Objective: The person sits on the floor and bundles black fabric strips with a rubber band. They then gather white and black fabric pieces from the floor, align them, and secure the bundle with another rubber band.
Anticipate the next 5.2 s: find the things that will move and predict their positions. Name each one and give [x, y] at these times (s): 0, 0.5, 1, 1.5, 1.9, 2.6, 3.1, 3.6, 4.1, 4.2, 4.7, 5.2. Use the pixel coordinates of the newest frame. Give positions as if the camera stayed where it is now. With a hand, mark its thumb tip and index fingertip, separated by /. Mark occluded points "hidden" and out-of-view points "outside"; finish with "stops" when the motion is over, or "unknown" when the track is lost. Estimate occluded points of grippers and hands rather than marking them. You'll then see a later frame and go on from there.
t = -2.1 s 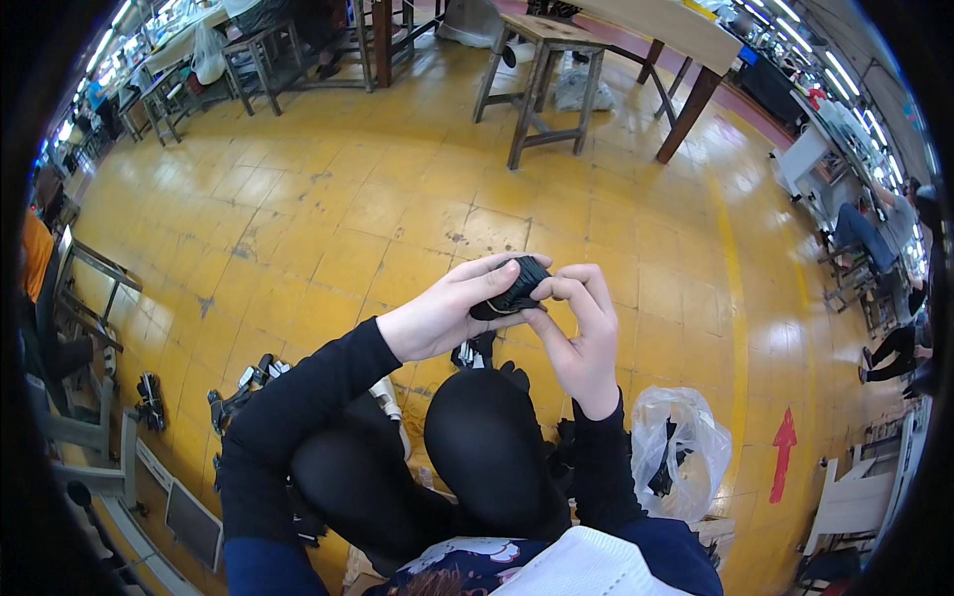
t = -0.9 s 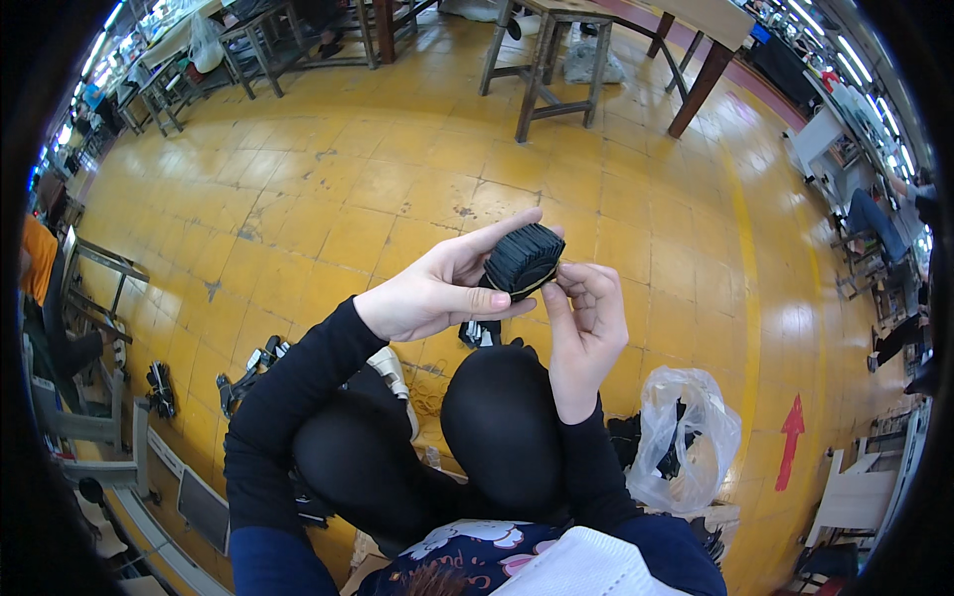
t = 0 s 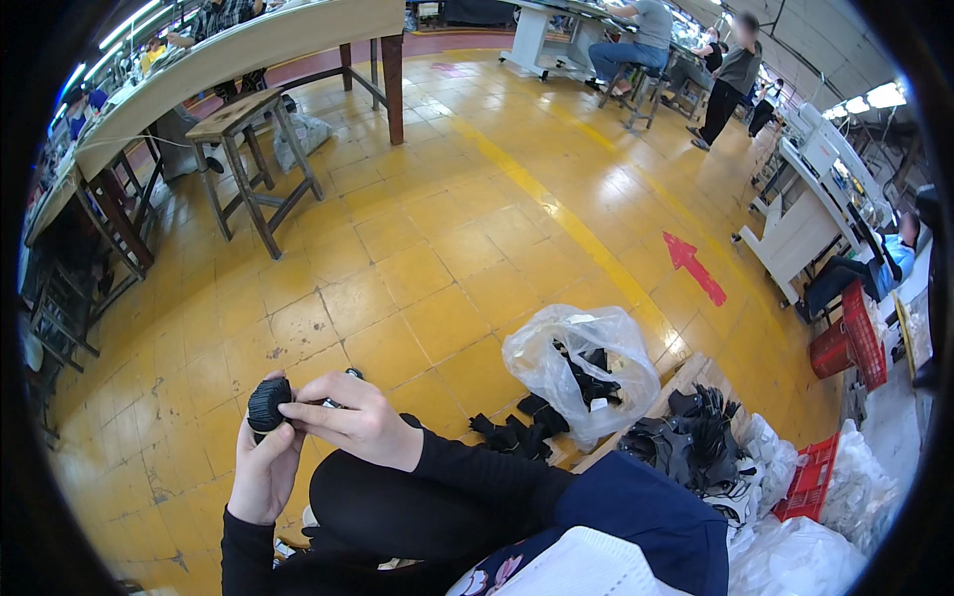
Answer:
stack of black fabric strips: [268, 405] [281, 412] [306, 419] [313, 436] [303, 417] [259, 398] [268, 415] [270, 419] [277, 432] [279, 431] [272, 475] [318, 539]
yellow rubber band: hidden hidden hidden [337, 454] [311, 426] [271, 399] hidden hidden hidden hidden hidden hidden
small bunch of black fabric strips: hidden hidden hidden [349, 435] [329, 409] [310, 367] [305, 404] [309, 409] [311, 414] [312, 413] [372, 470] [351, 505]
left hand: [277, 420]/[279, 379] [268, 415]/[289, 396] [315, 429]/[326, 408] [316, 462]/[328, 405] [270, 418]/[322, 401] [244, 405]/[273, 374] [316, 432]/[267, 388] [319, 433]/[273, 380] [317, 437]/[296, 409] [317, 433]/[297, 408] [323, 490]/[291, 457] [336, 524]/[327, 510]
right hand: [306, 423]/[291, 399] [311, 434]/[303, 405] [344, 440]/[323, 416] [363, 439]/[346, 424] [336, 423]/[327, 407] [318, 351]/[309, 358] [323, 385]/[308, 398] [325, 395]/[308, 402] [323, 388]/[310, 400] [319, 387]/[308, 398] [371, 488]/[350, 470] [364, 515]/[324, 485]

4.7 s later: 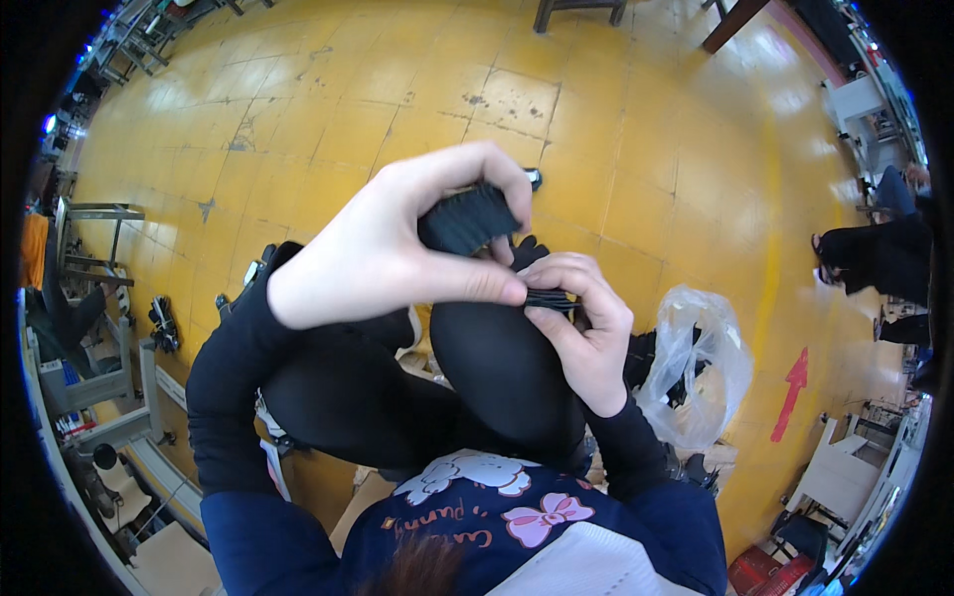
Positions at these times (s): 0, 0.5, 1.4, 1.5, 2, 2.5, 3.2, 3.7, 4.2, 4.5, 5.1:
stack of black fabric strips: [468, 221] [433, 325] [456, 305] [455, 306] [434, 320] [418, 306] [378, 224] [373, 193] [394, 202] [400, 206] [411, 260]
yellow rubber band: hidden hidden hidden hidden hidden hidden [401, 237] hidden hidden hidden [444, 272]
small bunch of black fabric strips: [550, 299] [511, 320] [496, 297] [492, 298] [475, 307] [481, 319] [496, 301] [432, 237] [421, 243] [427, 240] hidden
left hand: [518, 289]/[516, 223] [475, 328]/[482, 305] [472, 313]/[473, 282] [472, 313]/[473, 282] [470, 330]/[470, 291] [456, 324]/[463, 302] [371, 241]/[416, 179] [386, 265]/[364, 125] [416, 280]/[383, 132] [412, 269]/[398, 145] [395, 292]/[445, 227]
right hand: [526, 312]/[530, 280] [497, 334]/[507, 278] [510, 313]/[497, 255] [510, 311]/[493, 251] [515, 323]/[474, 266] [510, 327]/[474, 282] [520, 314]/[504, 288] [439, 259]/[446, 210] [434, 257]/[460, 244] [439, 257]/[446, 251] [453, 283]/[461, 274]

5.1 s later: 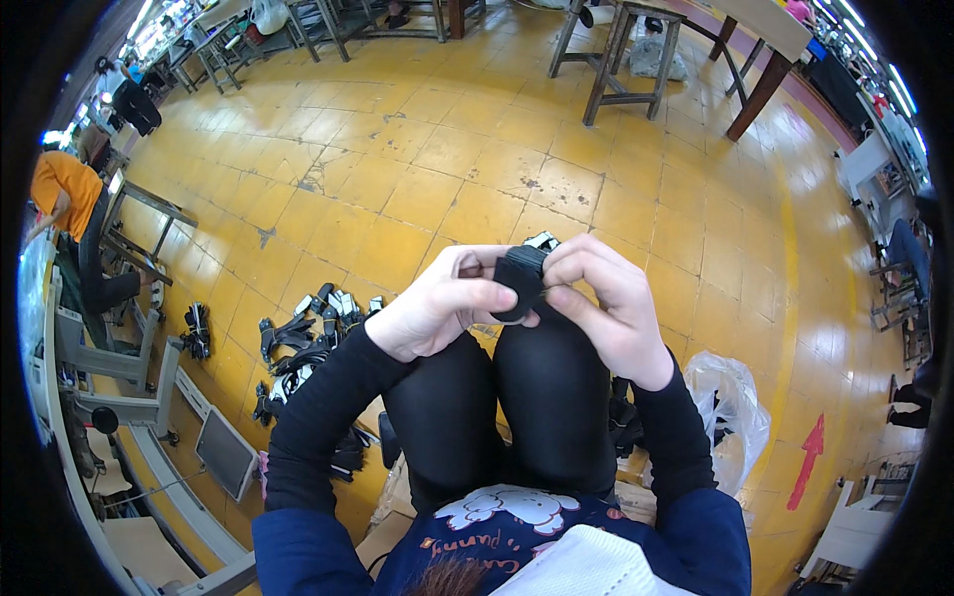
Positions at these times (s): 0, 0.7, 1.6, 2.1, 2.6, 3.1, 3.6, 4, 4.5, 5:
stack of black fabric strips: [519, 280] [542, 304] [533, 295] [521, 332] [539, 298] [534, 279] [549, 335] [554, 368] [562, 372] [561, 387]
yellow rubber band: [543, 292] [568, 295] [541, 256] [582, 336] [562, 265] [586, 290] [610, 314] [596, 365] hidden hidden
left hand: [510, 298]/[538, 265] [531, 332]/[562, 292] [525, 306]/[544, 259] [516, 368]/[536, 278] [541, 336]/[551, 243] [531, 315]/[539, 227] [548, 371]/[550, 287] [545, 402]/[553, 333] [555, 404]/[553, 343] [567, 420]/[556, 368]
right hand: [550, 299]/[557, 292] [584, 276]/[583, 292] [559, 199]/[546, 220] [669, 306]/[679, 327] [611, 255]/[603, 270] [730, 257]/[705, 254] [548, 369]/[606, 258] [557, 391]/[572, 326] [553, 391]/[566, 334] [541, 418]/[566, 341]

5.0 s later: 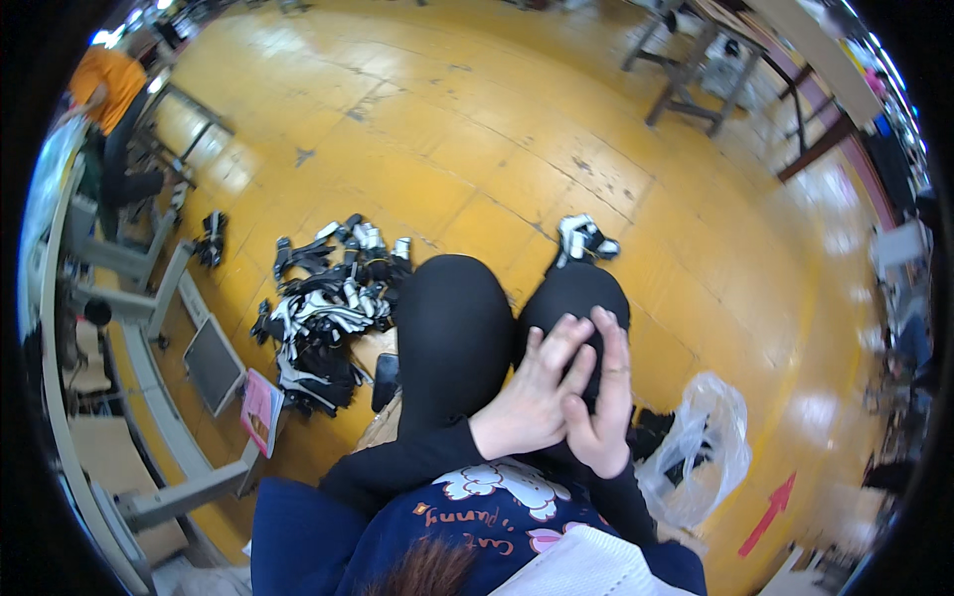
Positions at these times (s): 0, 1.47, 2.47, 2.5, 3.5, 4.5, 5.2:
stack of black fabric strips: [590, 365] [608, 373] [582, 384] [582, 383] [587, 375] [592, 376] [582, 355]
yellow rubber band: hidden hidden hidden hidden [649, 387] [629, 370] [691, 365]
left hand: [582, 400]/[592, 344] [601, 399]/[621, 342] [582, 406]/[586, 351] [584, 405]/[586, 350] [573, 399]/[591, 348] [579, 397]/[594, 352] [580, 397]/[578, 306]
right hand: [564, 391]/[608, 320] [587, 398]/[636, 324] [584, 405]/[634, 341] [578, 400]/[618, 336] [600, 413]/[644, 337] [591, 381]/[605, 331] [683, 362]/[698, 329]

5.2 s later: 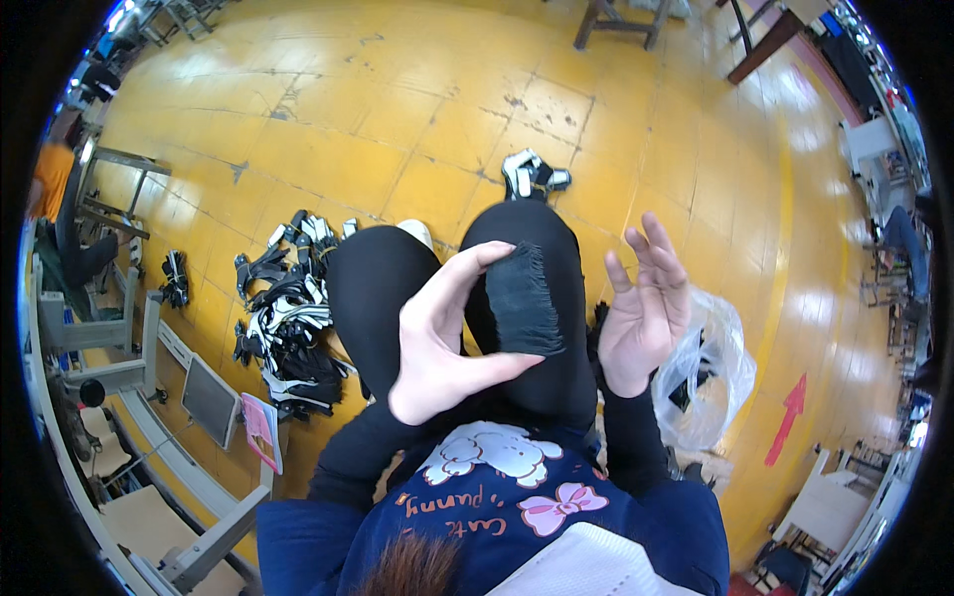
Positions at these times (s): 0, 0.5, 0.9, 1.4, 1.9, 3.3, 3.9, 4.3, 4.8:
stack of black fabric strips: [522, 301] [524, 246] [499, 87] [527, 124] [446, 121] [455, 148] stops
yellow rubber band: [656, 286] [575, 233] [453, 219] [667, 54] [584, 96] [571, 132] stops
left hand: [531, 348]/[504, 249] [479, 253]/[531, 205] [463, 84]/[506, 87] [486, 115]/[532, 125] [406, 113]/[470, 93] [392, 151]/[463, 129] [393, 153]/[462, 130] [392, 153]/[462, 126] [406, 163]/[467, 128]
right hand: [647, 284]/[654, 245] [545, 310]/[487, 216] [463, 428]/[437, 413] [683, 45]/outside [529, 134]/[545, 66] [515, 154]/[516, 128] [511, 149]/[513, 127] stops

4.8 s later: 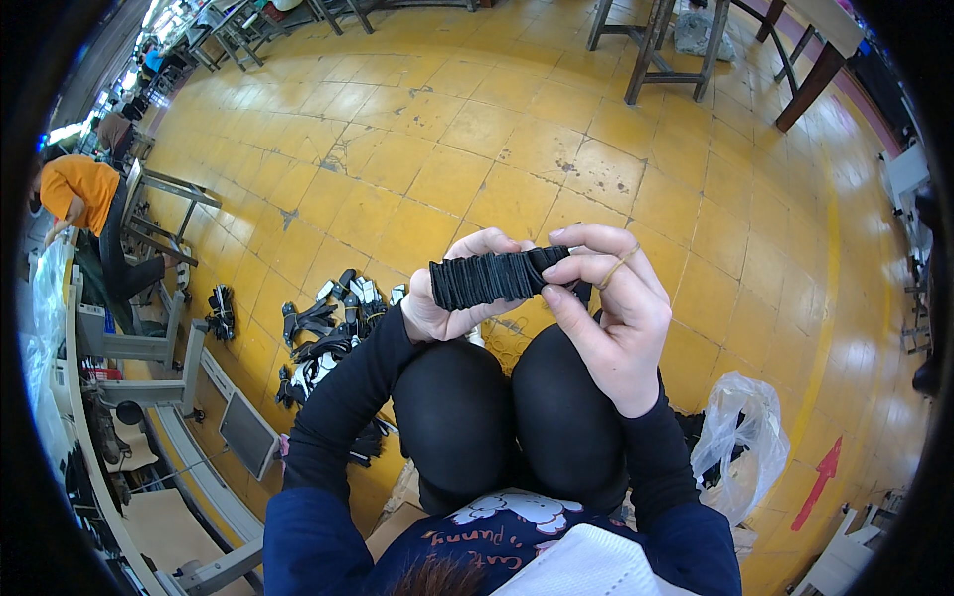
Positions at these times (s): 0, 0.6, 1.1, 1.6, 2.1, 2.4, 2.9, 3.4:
yellow rubber band: [616, 268] [617, 270] [606, 291] [612, 271] [610, 269] [605, 275] [605, 275] [611, 269]
left hand: [445, 289]/[511, 242] [449, 288]/[516, 241] [441, 286]/[517, 244] [459, 306]/[509, 251] [455, 298]/[521, 248] [451, 295]/[519, 247] [453, 299]/[521, 247] [439, 305]/[526, 248]
right hand: [548, 293]/[554, 273] [550, 293]/[554, 275] [553, 297]/[542, 289] [540, 305]/[551, 287] [544, 302]/[554, 287] [545, 298]/[545, 285] [539, 304]/[546, 286] [543, 301]/[555, 288]

